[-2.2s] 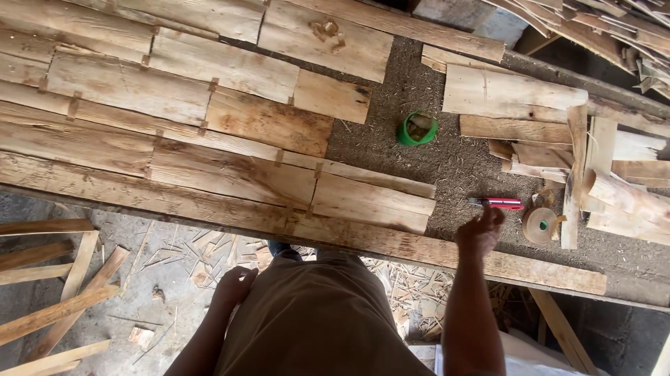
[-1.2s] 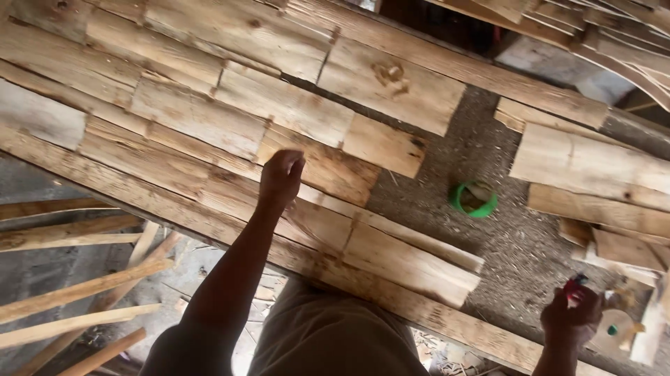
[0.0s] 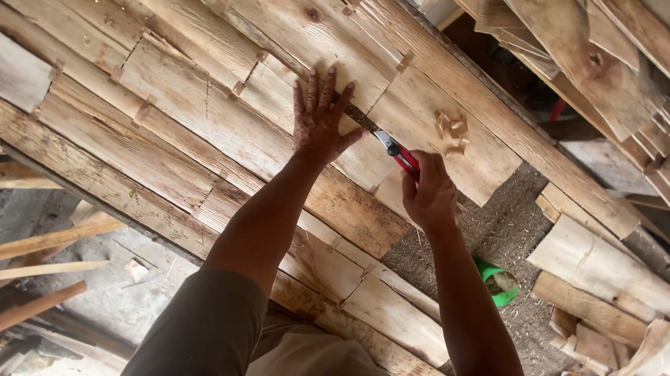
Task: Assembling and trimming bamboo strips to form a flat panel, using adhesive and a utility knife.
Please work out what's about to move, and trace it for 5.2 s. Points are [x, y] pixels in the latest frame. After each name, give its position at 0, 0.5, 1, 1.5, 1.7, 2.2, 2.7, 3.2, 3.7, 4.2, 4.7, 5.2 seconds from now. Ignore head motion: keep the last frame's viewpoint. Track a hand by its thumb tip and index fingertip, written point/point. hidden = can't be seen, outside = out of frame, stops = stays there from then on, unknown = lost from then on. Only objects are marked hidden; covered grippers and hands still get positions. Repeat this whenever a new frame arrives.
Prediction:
red utility knife: [402, 156] [386, 97] [376, 85] [362, 88] [354, 86] [358, 90] [356, 90] [360, 93] [365, 99] [384, 113] [387, 121] [395, 127]
left hand: [369, 131]/[352, 79] [368, 133]/[330, 65] [355, 110]/[316, 60] [350, 115]/[313, 57] [350, 117]/[313, 56] [351, 117]/[312, 57] [348, 116]/[324, 66] [348, 116]/[324, 68] [347, 116]/[334, 71] [347, 116]/[334, 74] [344, 101]/[332, 76] [356, 90]/[336, 79]
right hand: [409, 168]/[416, 153] [389, 111]/[393, 91] [382, 104]/[384, 83] [372, 100]/[370, 84] [368, 96]/[363, 84] [375, 98]/[364, 85] [377, 98]/[363, 84] [380, 104]/[367, 88] [385, 109]/[371, 92] [404, 125]/[392, 109] [405, 130]/[395, 117] [407, 137]/[399, 121]

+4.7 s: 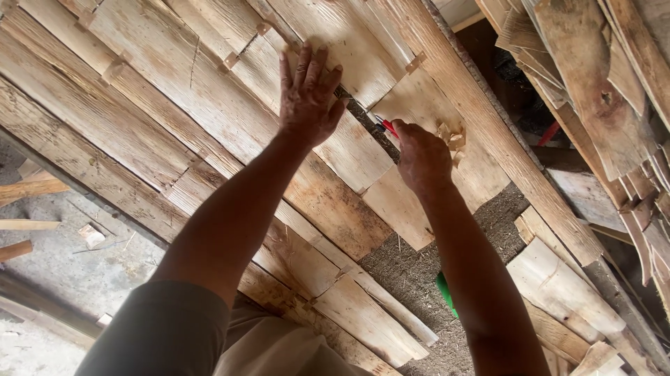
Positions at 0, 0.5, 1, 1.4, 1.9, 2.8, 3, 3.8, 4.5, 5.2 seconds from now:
red utility knife: [388, 127] [397, 137] [392, 135] [391, 134] [389, 132] [401, 150] [410, 159] [436, 192] [461, 228] [424, 178]
left hand: [348, 97]/[339, 67] [363, 89]/[343, 71] [364, 92]/[355, 72] [371, 92]/[353, 73] [382, 110]/[352, 48] [376, 106]/[351, 51] [377, 106]/[353, 50] [376, 106]/[349, 48] [374, 106]/[350, 48] [348, 74]/[342, 75]
right hand: [405, 140]/[397, 124] [406, 149]/[401, 130] [402, 143]/[397, 128] [406, 146]/[398, 132] [408, 149]/[399, 128] [419, 169]/[411, 147] [428, 178]/[419, 156] [448, 206]/[441, 189] [472, 239]/[463, 223] [419, 178]/[423, 177]

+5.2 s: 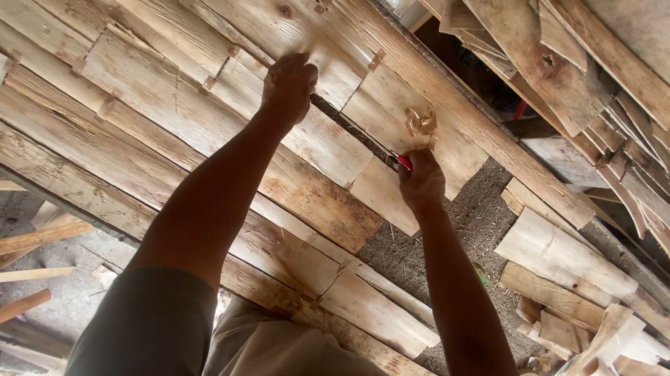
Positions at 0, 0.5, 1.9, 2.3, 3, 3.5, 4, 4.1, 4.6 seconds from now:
red utility knife: [404, 163] [402, 155] [413, 288] [406, 292] outside outside outside outside [496, 371]
thin veneer sliver: [372, 137] [378, 131] [402, 266] [428, 264] outside outside hidden hidden hidden
left hand: [313, 82]/[308, 84] [336, 115]/[322, 112] [321, 114]/[311, 105] [363, 221]/[359, 231] [342, 193]/[338, 196] [319, 134]/[293, 93] [333, 139]/[306, 90] [335, 141]/[308, 91] [311, 227]/[301, 218]
right hand: [399, 164]/[403, 162] [401, 160]/[408, 155] [397, 253]/[401, 257] [382, 256]/[383, 245] [483, 366]/[479, 361] outside [456, 371]/[458, 370] [451, 357]/[453, 354] [456, 332]/[460, 335]

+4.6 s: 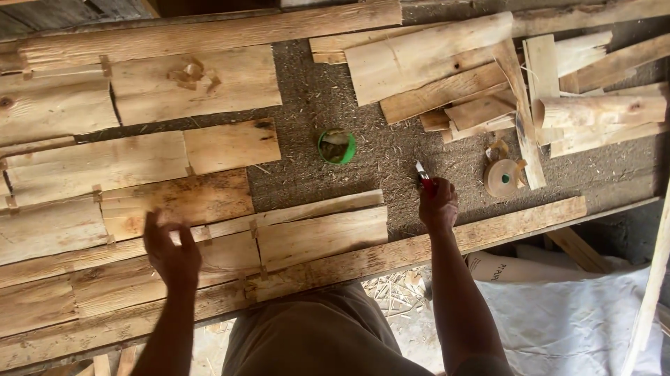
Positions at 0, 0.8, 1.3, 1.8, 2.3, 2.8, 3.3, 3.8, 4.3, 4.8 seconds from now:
red utility knife: [427, 183] [452, 198] [452, 198] [452, 198] [452, 198] [452, 198] [452, 198] [452, 198] [428, 190] [417, 199]
large notched veneer sheet: [599, 137] [599, 137] [599, 137] [599, 137] [599, 137] [603, 105] [559, 122] [506, 136] [479, 137] [475, 140]
long narrow dark-stained veneer strip: [523, 115] [530, 117] [631, 122] outside outside outside outside outside outside hidden
left hand: [185, 221]/[173, 222] [263, 268]/[254, 263] [277, 265]/[271, 261] [281, 264]/[275, 260] [280, 264]/[274, 259] [283, 262]/[279, 257] [289, 262]/[284, 256] [329, 230]/[322, 222] [296, 205]/[290, 197] [280, 199]/[275, 193]
right hand: [420, 184]/[428, 183] [532, 193]/[540, 179] [538, 177]/[539, 176] [473, 141]/[471, 131] [467, 131]/[461, 115] [558, 87]/[543, 84] [438, 146]/[437, 141] [371, 214]/[361, 199] [413, 199]/[424, 192] [429, 205]/[424, 199]

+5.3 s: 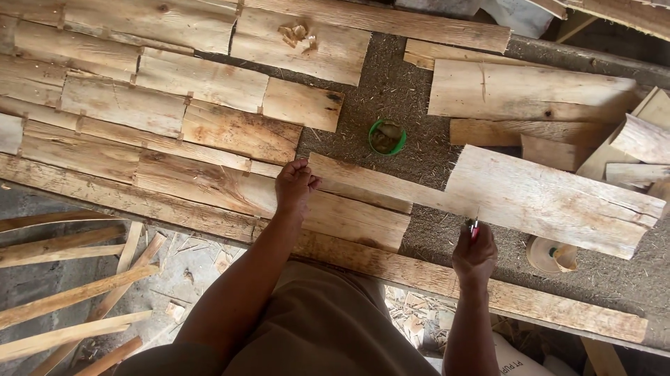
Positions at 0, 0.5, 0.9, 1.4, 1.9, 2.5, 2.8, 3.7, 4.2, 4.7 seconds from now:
red utility knife: [474, 230] [464, 216] [474, 212] [434, 215] [408, 192] [379, 138] [457, 150] [643, 270] [551, 255] [460, 257]
green plastic cup: [386, 137] [386, 137] [386, 137] [386, 137] [386, 137] [380, 128] [448, 145] [615, 268] [630, 262] [630, 262]
large notched veneer sheet: [523, 198] [524, 197] [522, 197] [487, 200] [432, 217] [404, 219] [409, 230] [424, 253] stops
left hand: [309, 168]/[309, 163] [306, 166]/[305, 161] [302, 164]/[302, 158] [332, 165]/[338, 167] [322, 174]/[325, 180] [323, 178]/[326, 181] [334, 170]/[337, 175] [399, 157]/[401, 159] [397, 176]/[394, 172] [394, 178]/[393, 175]
right hand: [468, 225]/[468, 229] [459, 213]/[467, 205] [483, 211]/[482, 202] [451, 207]/[445, 199] [401, 181]/[409, 170] [373, 152]/[394, 122] [438, 152]/[468, 138] [618, 269]/[658, 277] [535, 248]/[555, 254] [452, 259]/[458, 259]

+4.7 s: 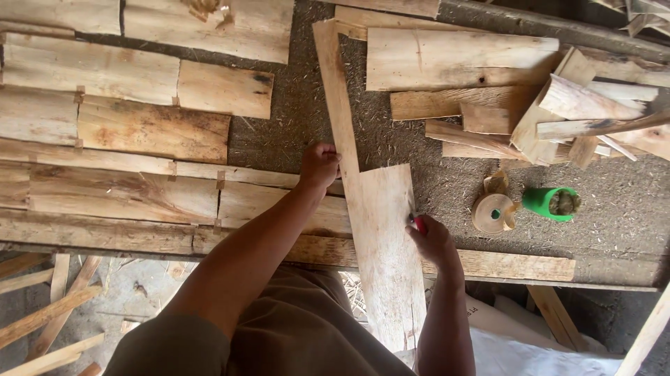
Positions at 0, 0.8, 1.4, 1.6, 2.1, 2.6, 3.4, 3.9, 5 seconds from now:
red utility knife: [418, 222] [587, 239] [602, 184] [620, 169] outside outside outside outside outside
large notched veneer sheet: [382, 228] [539, 218] [598, 134] [577, 127] [594, 111] stops
left hand: [342, 155]/[340, 152] [299, 177]/[295, 181] [315, 155]/[308, 153] [337, 146]/[324, 121] [327, 137]/[332, 104] [324, 139]/[333, 99] [328, 141]/[334, 97] [324, 142]/[332, 102] [324, 145]/[333, 102]
right hand: [410, 225]/[415, 224] [573, 227]/[573, 231] [610, 170]/[606, 171] [620, 153]/[612, 152] outside outside outside outside outside

